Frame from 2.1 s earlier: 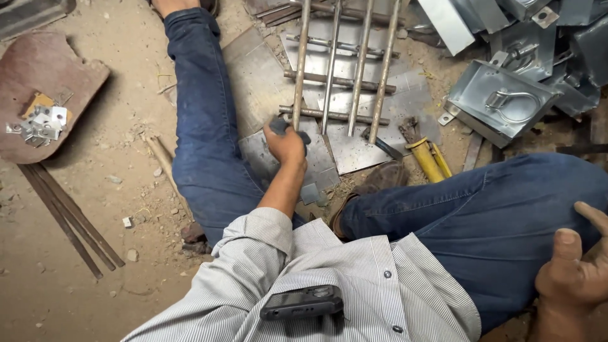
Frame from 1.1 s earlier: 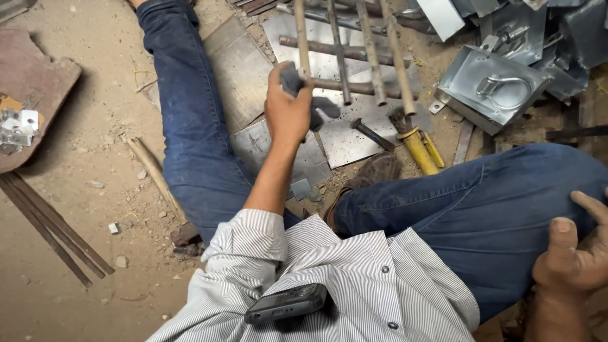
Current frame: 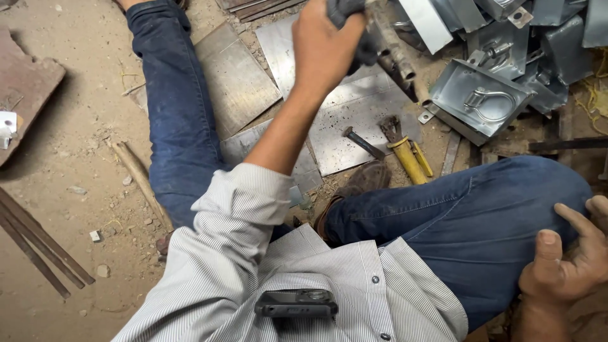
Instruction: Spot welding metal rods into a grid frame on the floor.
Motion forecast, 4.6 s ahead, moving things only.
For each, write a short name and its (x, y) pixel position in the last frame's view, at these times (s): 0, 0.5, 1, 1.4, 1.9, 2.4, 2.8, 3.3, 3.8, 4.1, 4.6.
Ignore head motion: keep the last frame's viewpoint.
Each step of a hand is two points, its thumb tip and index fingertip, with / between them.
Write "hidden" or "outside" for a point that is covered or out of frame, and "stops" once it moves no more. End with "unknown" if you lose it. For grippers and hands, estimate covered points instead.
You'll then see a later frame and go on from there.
welded metal rod grid: (385, 43) (396, 41) (337, 87) (333, 100) (310, 99) (305, 99) (300, 105) (295, 100) (307, 91) (310, 95) (298, 77)
dark gray work glove: (351, 24) outside (399, 12) outside outside outside (261, 4) (249, 1) (276, 14) (298, 41) (338, 100)
left hand: (361, 7)/(352, 7) outside outside outside (294, 2)/(274, 1) (287, 4)/outside (268, 7)/outside (254, 1)/outside (290, 32)/outside (279, 59)/outside (326, 100)/(346, 81)
right hand: (544, 226)/(558, 209) (545, 228)/(556, 208) (550, 226)/(558, 209) (525, 222)/(548, 205) (326, 175)/(358, 93) (314, 151)/(346, 100) (348, 181)/(367, 129) (350, 164)/(369, 140) (355, 147)/(365, 130) (360, 146)/(368, 131) (362, 140)/(378, 113)

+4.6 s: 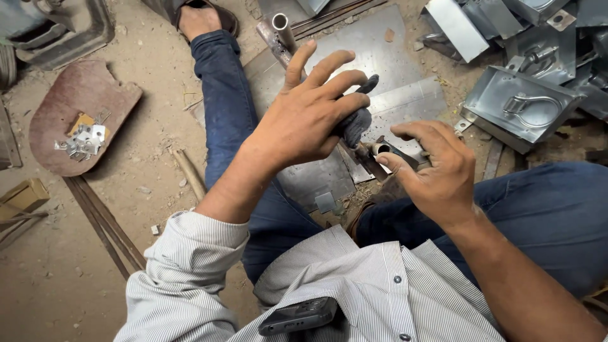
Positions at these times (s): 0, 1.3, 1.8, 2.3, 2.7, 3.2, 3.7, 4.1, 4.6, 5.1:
welded metal rod grid: (318, 95) (323, 94) (330, 103) (334, 106) (333, 102) (335, 102) (331, 90) (354, 86) (336, 92) (340, 89)
dark gray work glove: (355, 119) (362, 110) (365, 103) (370, 90) (369, 87) (357, 81) (301, 132) (312, 134) (331, 139) (316, 134)
left hand: (344, 119)/(363, 100) (372, 169)/(370, 93) (373, 152)/(370, 88) (385, 127)/(380, 78) (382, 121)/(383, 74) (377, 103)/(375, 65) (288, 113)/(286, 112) (304, 114)/(301, 115) (338, 128)/(337, 126) (317, 118)/(317, 117)
right hand: (381, 157)/(396, 131) (396, 142)/(400, 129) (377, 154)/(390, 140) (388, 136)/(396, 120) (390, 134)/(395, 115) (387, 133)/(396, 110) (388, 132)/(400, 104) (427, 110)/(441, 87) (406, 120)/(418, 99) (424, 111)/(429, 92)

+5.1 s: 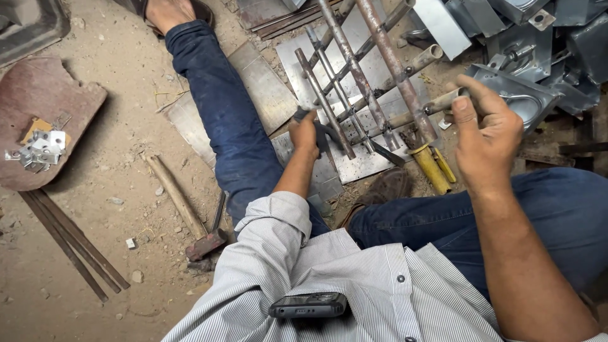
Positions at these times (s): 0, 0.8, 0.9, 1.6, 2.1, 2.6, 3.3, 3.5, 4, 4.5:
welded metal rod grid: (366, 76) (364, 78) (365, 77) (361, 80) (359, 81) (336, 91) (324, 101) (318, 107) (320, 120) (341, 103)
dark gray work glove: (313, 128) (320, 117) (330, 126) (325, 120) (324, 119) (323, 116) (306, 90) (301, 82) (289, 75) (292, 86)
left hand: (315, 112)/(314, 111) (330, 109)/(321, 112) (320, 102)/(324, 112) (335, 107)/(327, 120) (329, 104)/(328, 113) (323, 100)/(326, 103) (309, 94)/(305, 89) (309, 97)/(305, 92) (318, 98)/(314, 93) (323, 102)/(320, 99)
right hand: (455, 96)/(457, 79) (458, 97)/(458, 80) (456, 98)/(457, 81) (455, 100)/(455, 81) (438, 116)/(446, 94) (403, 163)/(410, 135) (431, 163)/(441, 136) (437, 156)/(447, 131) (451, 136)/(460, 120) (443, 122)/(452, 95)

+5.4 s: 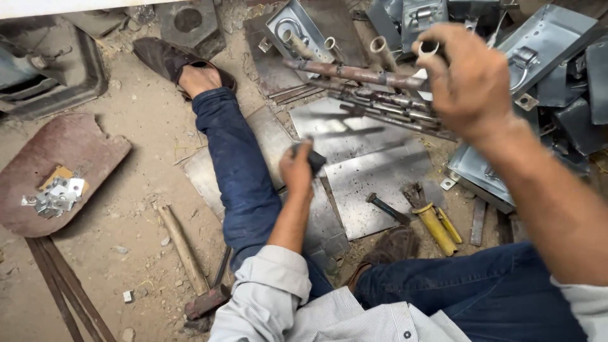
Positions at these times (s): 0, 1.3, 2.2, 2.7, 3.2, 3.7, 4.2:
welded metal rod grid: (366, 87) (346, 137) (350, 139) (351, 141) (346, 139) stops
dark gray work glove: (312, 158) (279, 163) (282, 164) (288, 165) (327, 150) (344, 196) (339, 223)
left hand: (308, 142)/(308, 144) (298, 170)/(300, 165) (303, 176)/(301, 167) (306, 177)/(306, 166) (327, 155)/(323, 139) (334, 187)/(349, 175) (340, 226)/(342, 210)
right hand: (424, 54)/(426, 44) (438, 217)/(420, 181) (451, 201)/(449, 163) (449, 208)/(434, 169) (431, 258)/(417, 223) (410, 248)/(394, 212) (408, 244)/(393, 208)

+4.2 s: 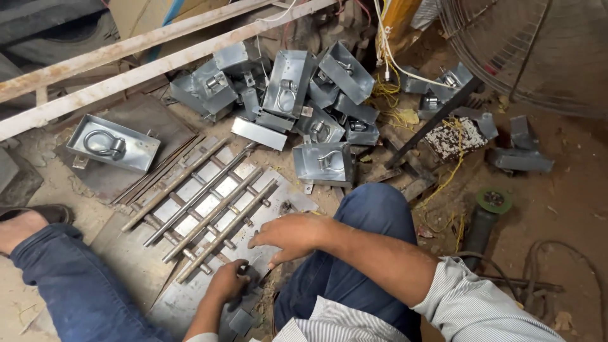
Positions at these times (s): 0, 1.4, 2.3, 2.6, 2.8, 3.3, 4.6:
dark gray work glove: (245, 278) (251, 281) (262, 277) (264, 278) (262, 273) (249, 287) (249, 287)
left hand: (250, 280)/(246, 263) (256, 269)/(254, 259) (275, 282)/(270, 271) (272, 284)/(267, 271) (271, 274)/(266, 260) (251, 253)/(239, 235) (211, 245)/(196, 237)
right hand: (273, 268)/(250, 246) (272, 266)/(248, 243) (276, 266)/(251, 243) (274, 194)/(255, 167) (282, 200)/(269, 180) (264, 219)/(239, 197) (268, 221)/(241, 199)

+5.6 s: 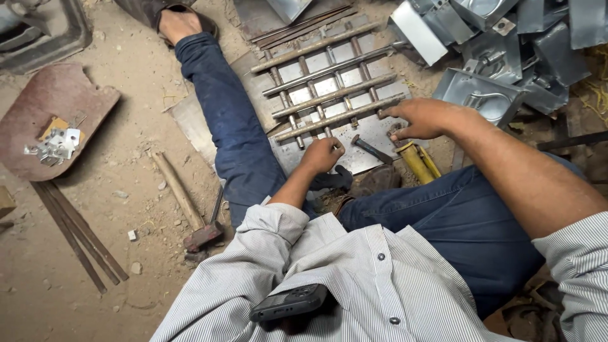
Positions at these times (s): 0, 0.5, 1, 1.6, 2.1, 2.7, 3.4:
left hand: (344, 150)/(341, 149) (343, 150)/(340, 149) (339, 146)/(338, 144) (332, 135)/(334, 130) (329, 138)/(332, 135) (334, 137)/(332, 132) (334, 138)/(332, 135)
right hand: (392, 143)/(382, 115) (392, 143)/(382, 114) (393, 142)/(393, 127) (410, 79)/(422, 85) (408, 78)/(422, 90) (398, 107)/(397, 74) (396, 118)/(392, 83)

